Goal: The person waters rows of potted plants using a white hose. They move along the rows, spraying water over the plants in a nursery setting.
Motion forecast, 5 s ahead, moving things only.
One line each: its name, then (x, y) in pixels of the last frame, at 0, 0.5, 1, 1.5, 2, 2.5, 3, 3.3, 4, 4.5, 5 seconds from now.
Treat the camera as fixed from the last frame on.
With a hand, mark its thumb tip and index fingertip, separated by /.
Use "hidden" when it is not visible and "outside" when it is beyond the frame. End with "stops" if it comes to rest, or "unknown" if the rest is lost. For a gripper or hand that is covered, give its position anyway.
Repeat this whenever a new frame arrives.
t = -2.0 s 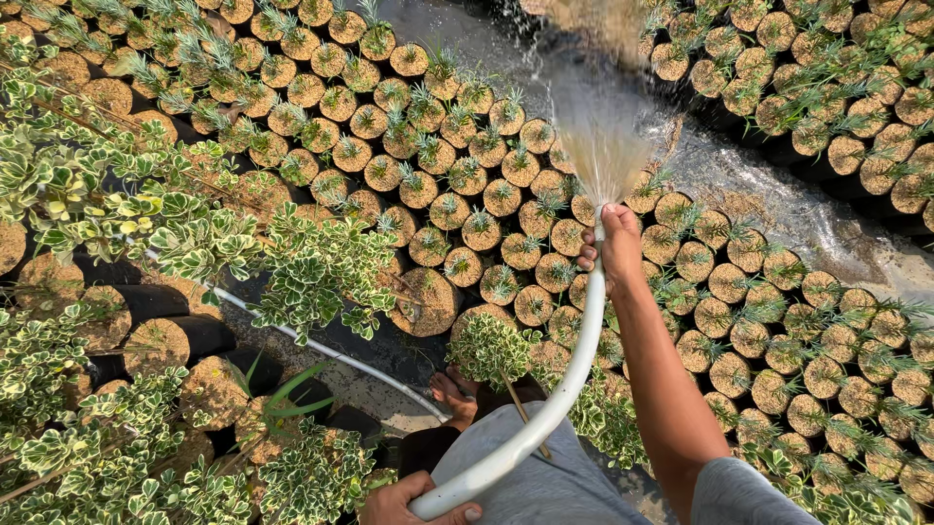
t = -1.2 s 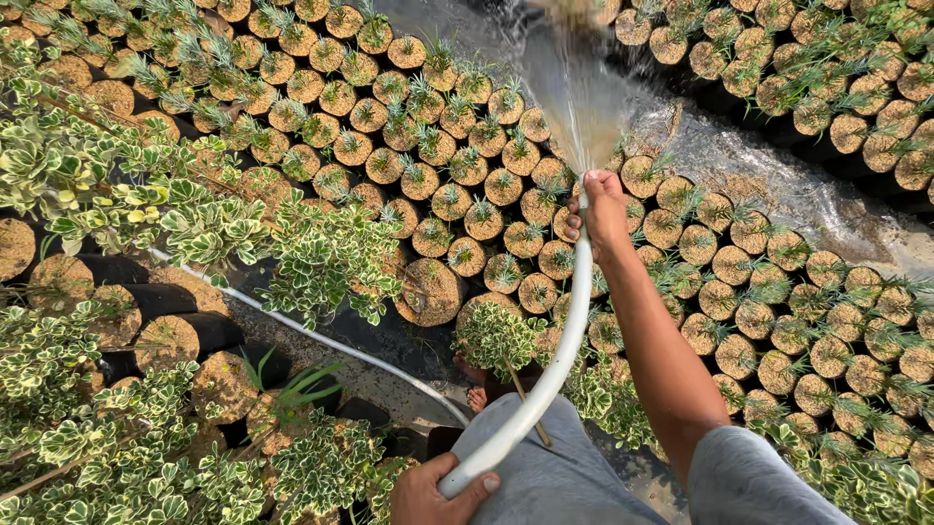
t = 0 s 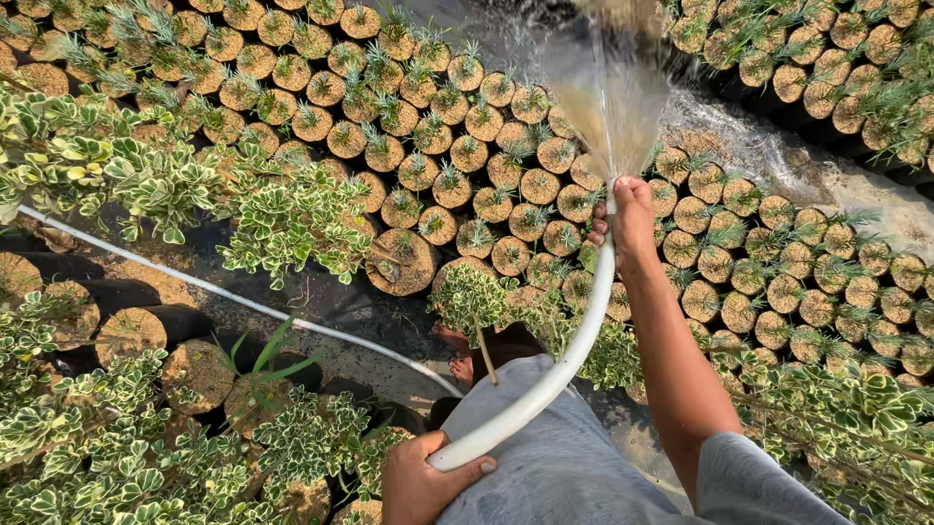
white garden hose: (566, 367) (600, 408) (608, 390) (629, 376) (608, 363) (604, 351) (655, 398) (694, 430) (789, 498) (815, 416) (843, 357)
left hand: (496, 466)/(467, 446) (520, 504)/(475, 499) (542, 494)/(509, 485) (588, 484)/(553, 492) (596, 471)/(564, 476) (595, 475)/(568, 487) (613, 522)/outside outside outside outside (835, 458)/(780, 487)
right hand: (619, 182)/(618, 186) (655, 223)/(655, 224) (638, 206)/(637, 207) (612, 197)/(613, 202) (565, 192)/(563, 193) (556, 177)/(557, 180) (627, 224)/(626, 227) (670, 250)/(669, 252) (781, 300)/(777, 299) (817, 214)/(815, 216) (835, 133)/(825, 137)

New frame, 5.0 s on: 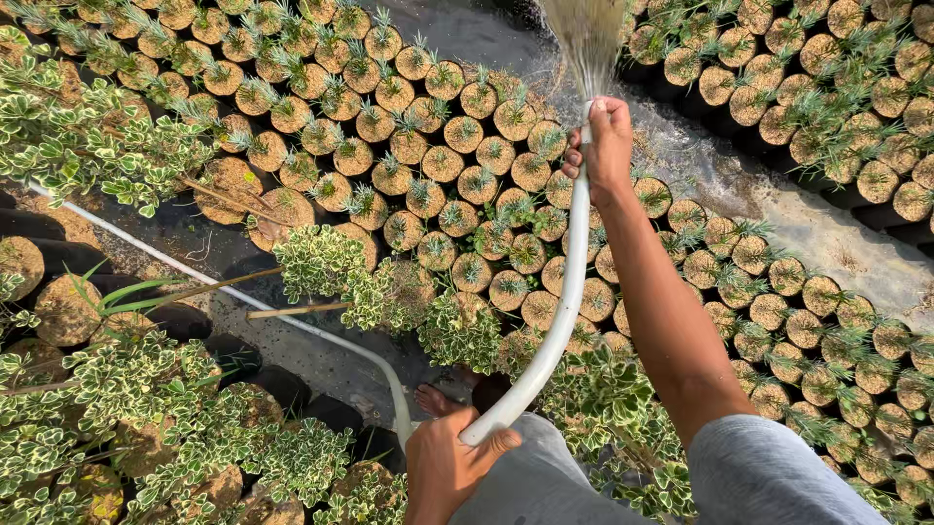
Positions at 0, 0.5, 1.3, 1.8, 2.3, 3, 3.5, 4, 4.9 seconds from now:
white garden hose: (560, 330) (569, 329) (576, 358) (564, 361) (550, 353) (560, 385) (564, 414) (564, 423) (615, 477)
left hand: (522, 430)/(474, 457) (526, 433)/(482, 452) (534, 469)/(487, 473) (539, 469)/(503, 469) (531, 467)/(499, 459) (528, 502)/(499, 484) outside/(490, 518) outside outside
right hand: (596, 97)/(590, 102) (605, 110)/(599, 114) (586, 148)/(584, 153) (542, 145)/(540, 151) (516, 133)/(514, 139) (552, 174)/(551, 178) (564, 206)/(562, 209) (558, 214)/(558, 214) (632, 267)/(628, 268)

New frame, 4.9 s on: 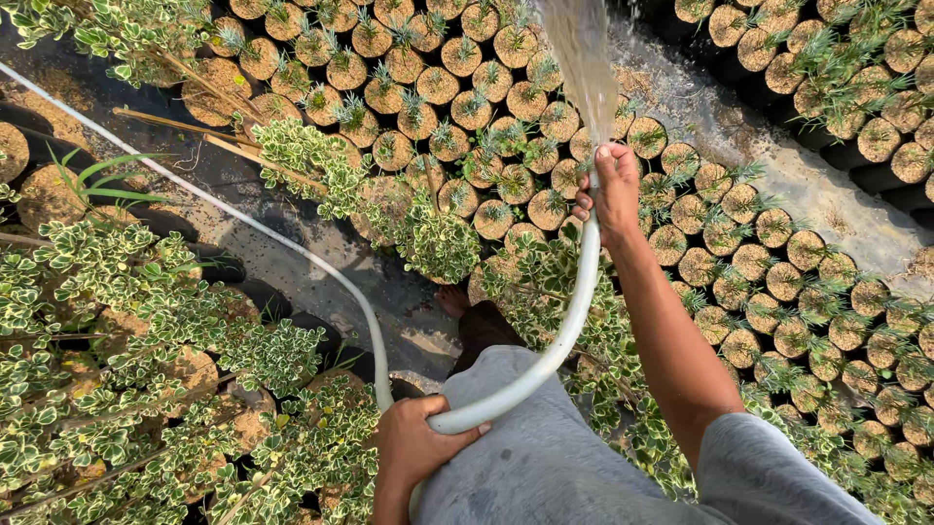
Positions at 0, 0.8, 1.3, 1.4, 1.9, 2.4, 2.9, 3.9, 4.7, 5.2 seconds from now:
white garden hose: (563, 343) (664, 471) (694, 508) (699, 503) (730, 486) (764, 490) (772, 501) (670, 432) (582, 372) (506, 338)
left hand: (486, 432)/(457, 420) (554, 521)/(518, 510) outside outside outside outside/(634, 524) outside/(639, 524) (562, 467)/(527, 458) (461, 426)/(434, 406) (358, 398)/(344, 382)
right hand: (603, 146)/(601, 151) (736, 234)/(731, 236) (778, 275)/(773, 277) (774, 266)/(767, 268) (769, 230)/(765, 232) (808, 258)/(801, 259) (835, 285)/(823, 288) (769, 236)/(759, 238) (692, 187)/(688, 187) (611, 152)/(609, 156)

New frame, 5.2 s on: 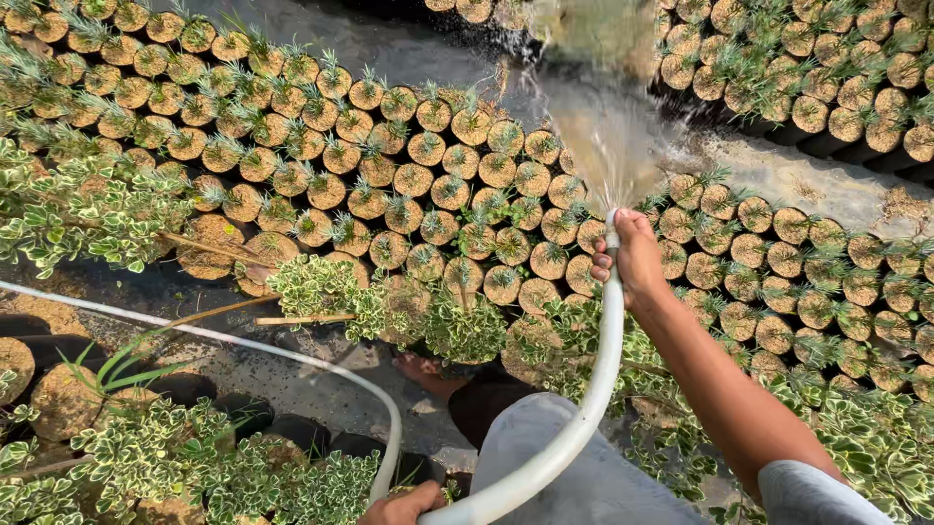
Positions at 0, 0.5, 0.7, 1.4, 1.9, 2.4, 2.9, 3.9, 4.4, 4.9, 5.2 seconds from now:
white garden hose: (587, 417) (455, 378) (428, 362) (361, 320) (355, 322) (349, 325) (359, 355) (334, 361) (365, 351) (383, 322) (406, 339)
left hand: outside/(435, 512) (355, 480)/(341, 467) (320, 458)/(308, 444) (249, 394)/(228, 377) (239, 402)/(225, 381) (241, 405)/(222, 387) (234, 434)/(221, 418) (235, 446)/(222, 428) (256, 427)/(246, 409) (278, 411)/(264, 398) (287, 410)/(277, 391)
right hand: (619, 214)/(617, 217) (488, 180)/(483, 184) (474, 170)/(471, 175) (463, 152)/(462, 155) (456, 161)/(454, 162) (437, 158)/(438, 160) (439, 196)/(437, 199) (395, 168)/(385, 177) (439, 183)/(437, 183) (465, 146)/(462, 149) (509, 183)/(507, 184)

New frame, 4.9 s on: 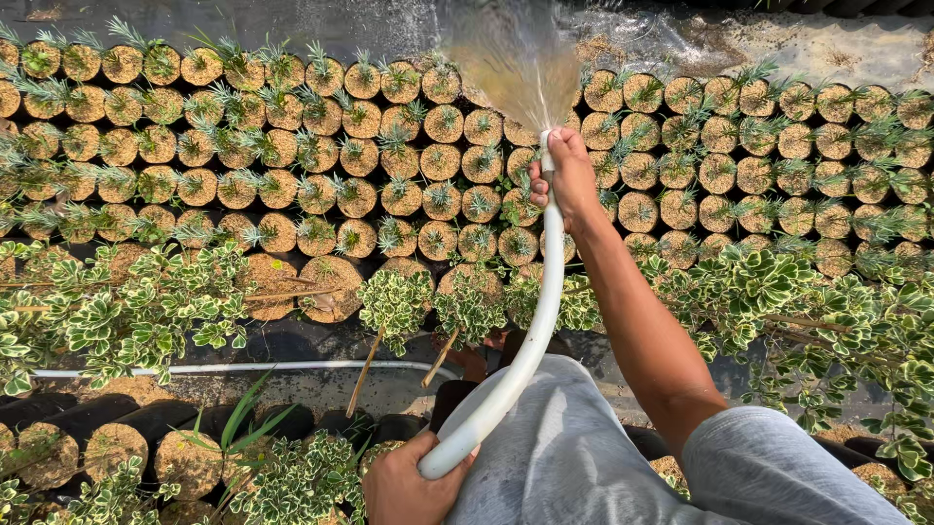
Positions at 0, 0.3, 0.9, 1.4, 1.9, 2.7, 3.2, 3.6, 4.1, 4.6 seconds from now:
white garden hose: (536, 343) (561, 352) (591, 352) (593, 359) (585, 366) (596, 375) (592, 387) (591, 408) (634, 447) (678, 464)
left hand: (472, 455)/(447, 444) (482, 453)/(458, 436) (496, 439)/(466, 418) (490, 446)/(468, 422) (486, 454)/(462, 435) (495, 458)/(479, 445) (497, 483)/(480, 469) (502, 516)/(485, 499) outside outside
right hand: (553, 134)/(549, 137) (604, 160)/(600, 161) (665, 175)/(661, 175) (672, 188)/(668, 190) (662, 195)/(657, 197) (624, 220)/(621, 222) (612, 219)/(610, 219) (601, 229)/(599, 234) (660, 273)/(658, 276) (693, 273)/(691, 276)

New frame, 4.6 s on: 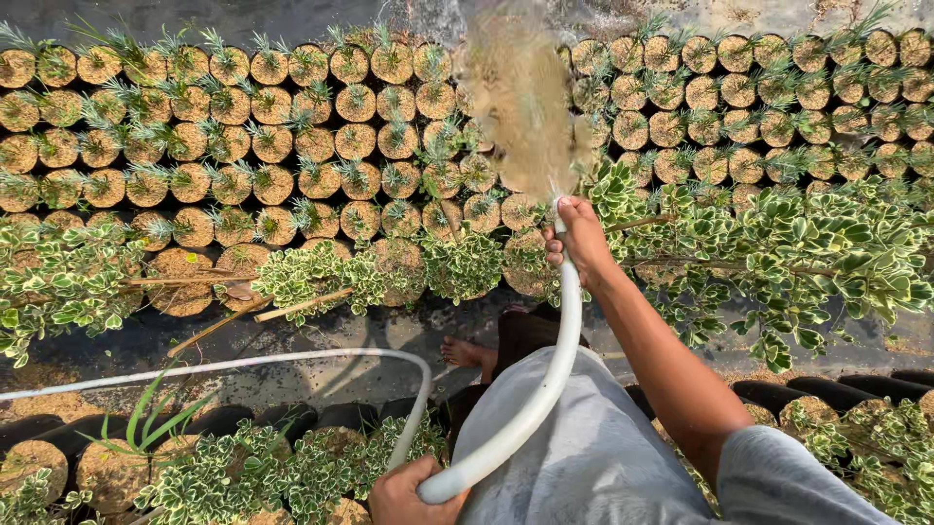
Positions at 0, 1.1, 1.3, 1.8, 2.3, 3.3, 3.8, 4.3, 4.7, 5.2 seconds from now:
white garden hose: (552, 386) (738, 261) (751, 255) (679, 266) (667, 272) (692, 274) (706, 284) (740, 306) (733, 326) (739, 311)
left hand: (464, 482)/(437, 477) (697, 355)/(673, 360) (718, 355)/(693, 355) (696, 346)/(675, 361) (683, 355)/(665, 372) (691, 359)/(671, 374) (690, 379)/(667, 384) (683, 392)/(663, 396) (659, 407)/(639, 397) (668, 384)/(648, 379)
right hand: (562, 202)/(562, 206) (666, 44)/(664, 49) (667, 52)/(664, 58) (563, 109)/(557, 117) (551, 121)/(548, 128) (598, 119)/(595, 126) (635, 137)/(629, 147) (704, 152)/(695, 160) (737, 162)/(729, 167) (770, 132)/(762, 133)

